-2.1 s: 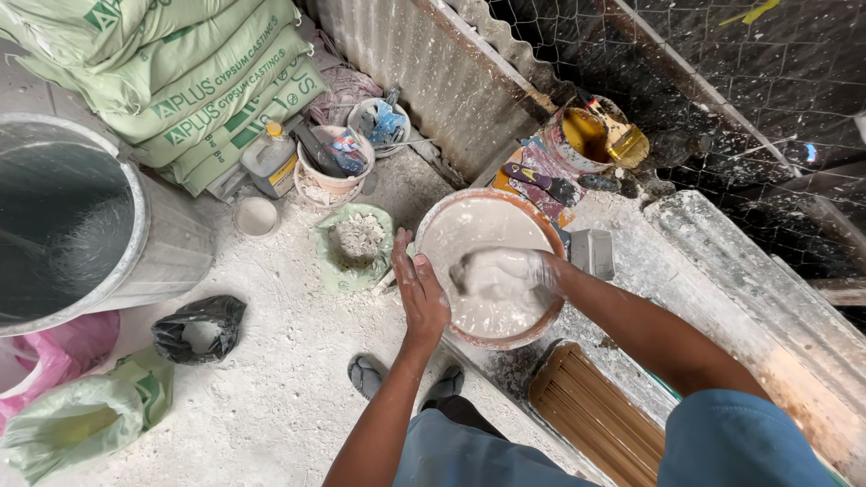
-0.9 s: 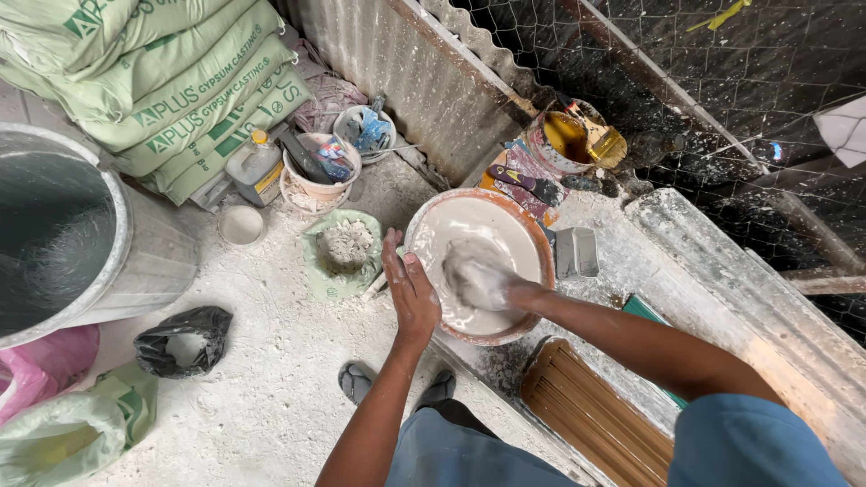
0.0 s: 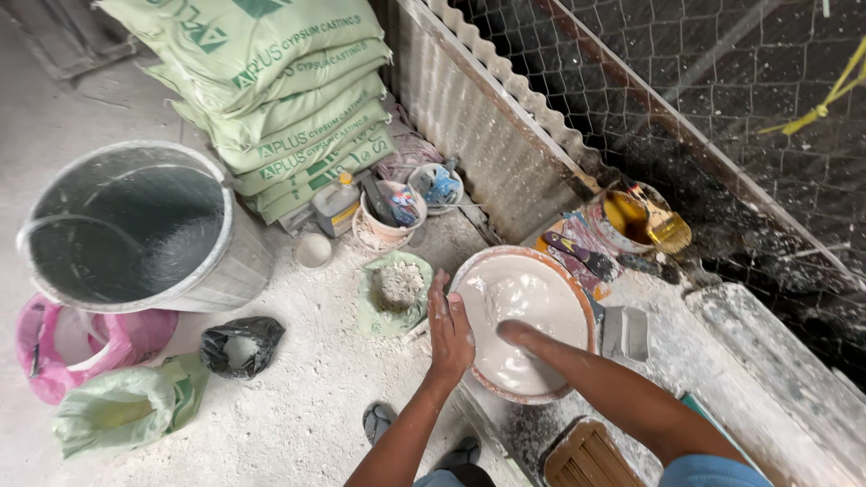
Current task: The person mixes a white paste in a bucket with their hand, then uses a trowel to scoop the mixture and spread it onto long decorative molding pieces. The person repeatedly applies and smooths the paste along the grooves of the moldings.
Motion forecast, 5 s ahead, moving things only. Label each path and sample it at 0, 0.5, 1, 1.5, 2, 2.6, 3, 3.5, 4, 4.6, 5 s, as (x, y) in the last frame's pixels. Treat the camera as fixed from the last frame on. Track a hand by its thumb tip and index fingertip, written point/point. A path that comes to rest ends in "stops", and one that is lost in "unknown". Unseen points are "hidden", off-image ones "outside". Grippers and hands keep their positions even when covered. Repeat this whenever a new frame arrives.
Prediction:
left hand: (454, 292)/(441, 271) (451, 289)/(440, 270) (451, 292)/(437, 273) (456, 290)/(442, 271) (456, 289)/(443, 271) (465, 293)/(449, 277) (469, 294)/(452, 277) stops
right hand: (495, 347)/(488, 322) (498, 339)/(486, 309) (492, 348)/(476, 319) (504, 356)/(489, 327) (499, 349)/(482, 328) (533, 345)/(516, 314) (517, 323)/(516, 311) (544, 330)/(519, 305) (528, 353)/(512, 339) (519, 333)/(523, 332) (516, 346)/(504, 337)

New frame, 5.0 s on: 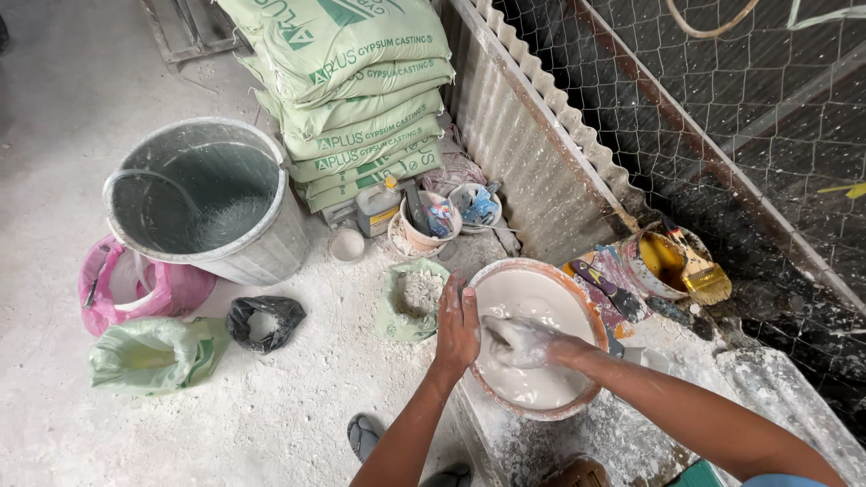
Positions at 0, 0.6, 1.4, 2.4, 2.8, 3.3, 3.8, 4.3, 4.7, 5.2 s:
right hand: (504, 350)/(495, 341) (495, 373)/(490, 353) (528, 342)/(527, 342) (491, 372)/(497, 324) (488, 363)/(493, 334) (498, 365)/(495, 342) (524, 334)/(535, 320) (533, 340)/(535, 350) (516, 335)/(510, 345) (503, 346)/(515, 342)

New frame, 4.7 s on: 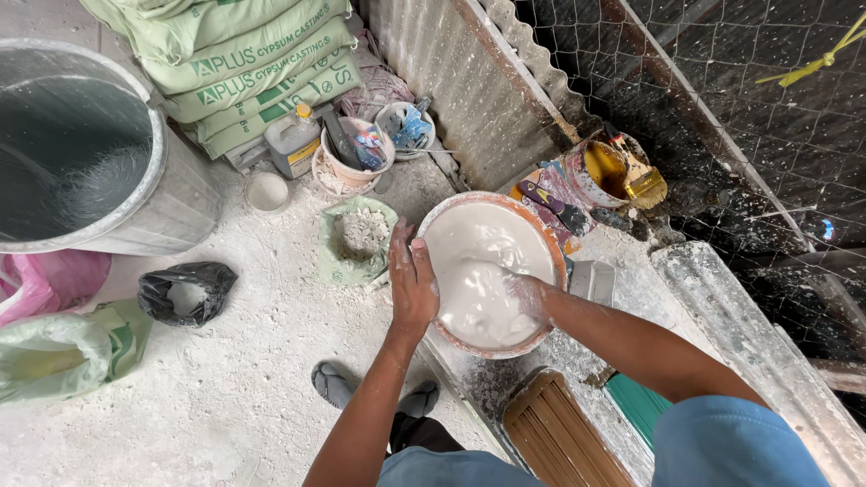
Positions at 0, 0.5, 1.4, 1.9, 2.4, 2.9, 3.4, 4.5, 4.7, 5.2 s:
right hand: (470, 274)/(465, 283) (460, 290)/(471, 283) (466, 301)/(466, 301) (483, 293)/(479, 287) (486, 290)/(483, 297) (480, 280)/(470, 277) (470, 296)/(479, 295) (474, 289)/(475, 279) (461, 284)/(461, 273) (470, 307)/(466, 290)

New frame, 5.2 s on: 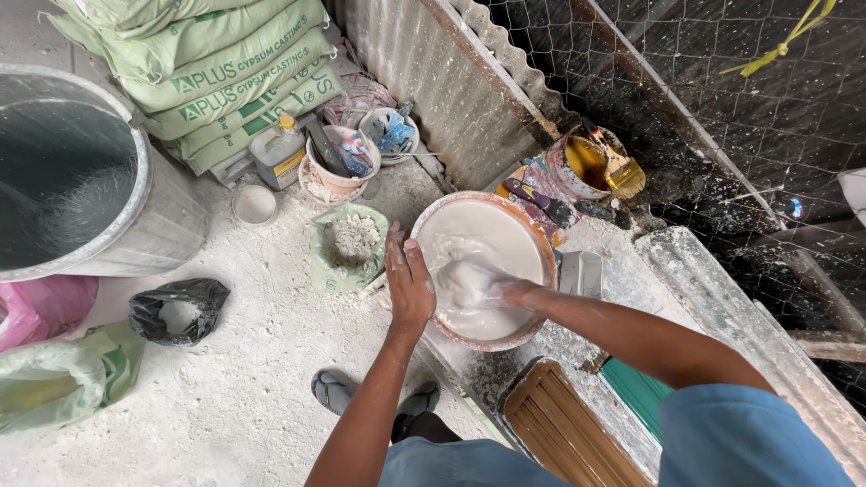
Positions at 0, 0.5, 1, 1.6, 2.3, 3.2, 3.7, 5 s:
right hand: (466, 302)/(461, 286) (453, 294)/(448, 279) (459, 307)/(450, 284) (457, 284)/(452, 269) (463, 290)/(458, 260) (464, 271)/(459, 286) (462, 301)/(468, 287) (453, 289)/(456, 285)

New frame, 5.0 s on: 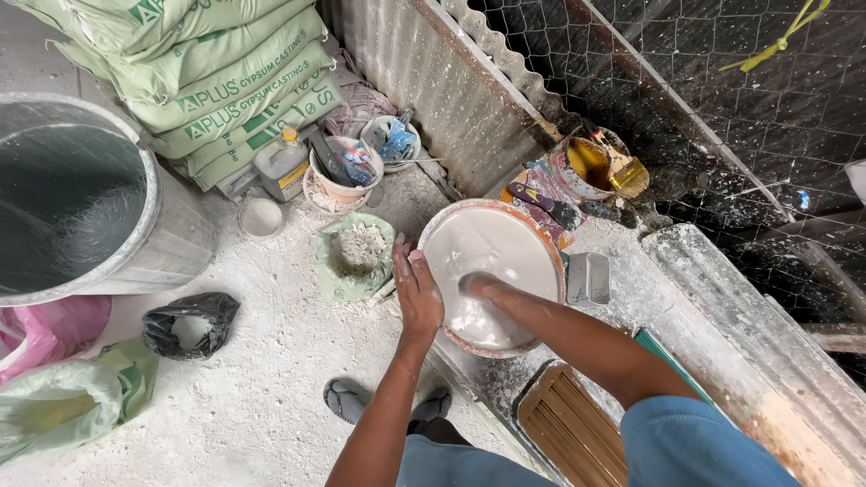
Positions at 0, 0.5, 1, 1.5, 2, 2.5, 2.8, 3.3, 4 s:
right hand: (456, 293)/(459, 289) (462, 296)/(462, 294) (449, 281)/(451, 281) (453, 294)/(453, 291) (473, 280)/(474, 275) (459, 307)/(455, 294) (461, 289)/(454, 270) (450, 289)/(444, 271) (458, 305)/(453, 259)

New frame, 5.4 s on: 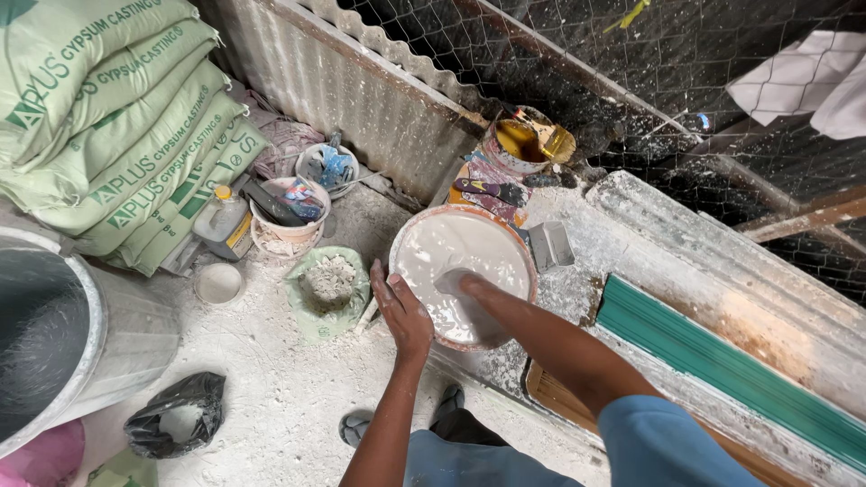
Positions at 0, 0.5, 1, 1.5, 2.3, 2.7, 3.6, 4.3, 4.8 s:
small gray rectangular scoop: (551, 245) (551, 245) (551, 245) (551, 245) (533, 209) (611, 223) (517, 241) (475, 234) (450, 237)
left hand: (394, 274)/(377, 261) (396, 279)/(380, 264) (392, 282)/(375, 269) (369, 289)/(349, 277) (508, 212)/(480, 214) (553, 221)/(542, 216) (468, 248)/(465, 208) (453, 237)/(439, 226) (433, 221)/(420, 224)
right hand: (438, 285)/(441, 278) (443, 307)/(439, 300) (482, 237)/(477, 254) (468, 254)/(473, 257) (671, 385)/(662, 378) (704, 383)/(695, 375) (653, 343)/(643, 340) (636, 348)/(627, 345) (646, 356)/(635, 351)

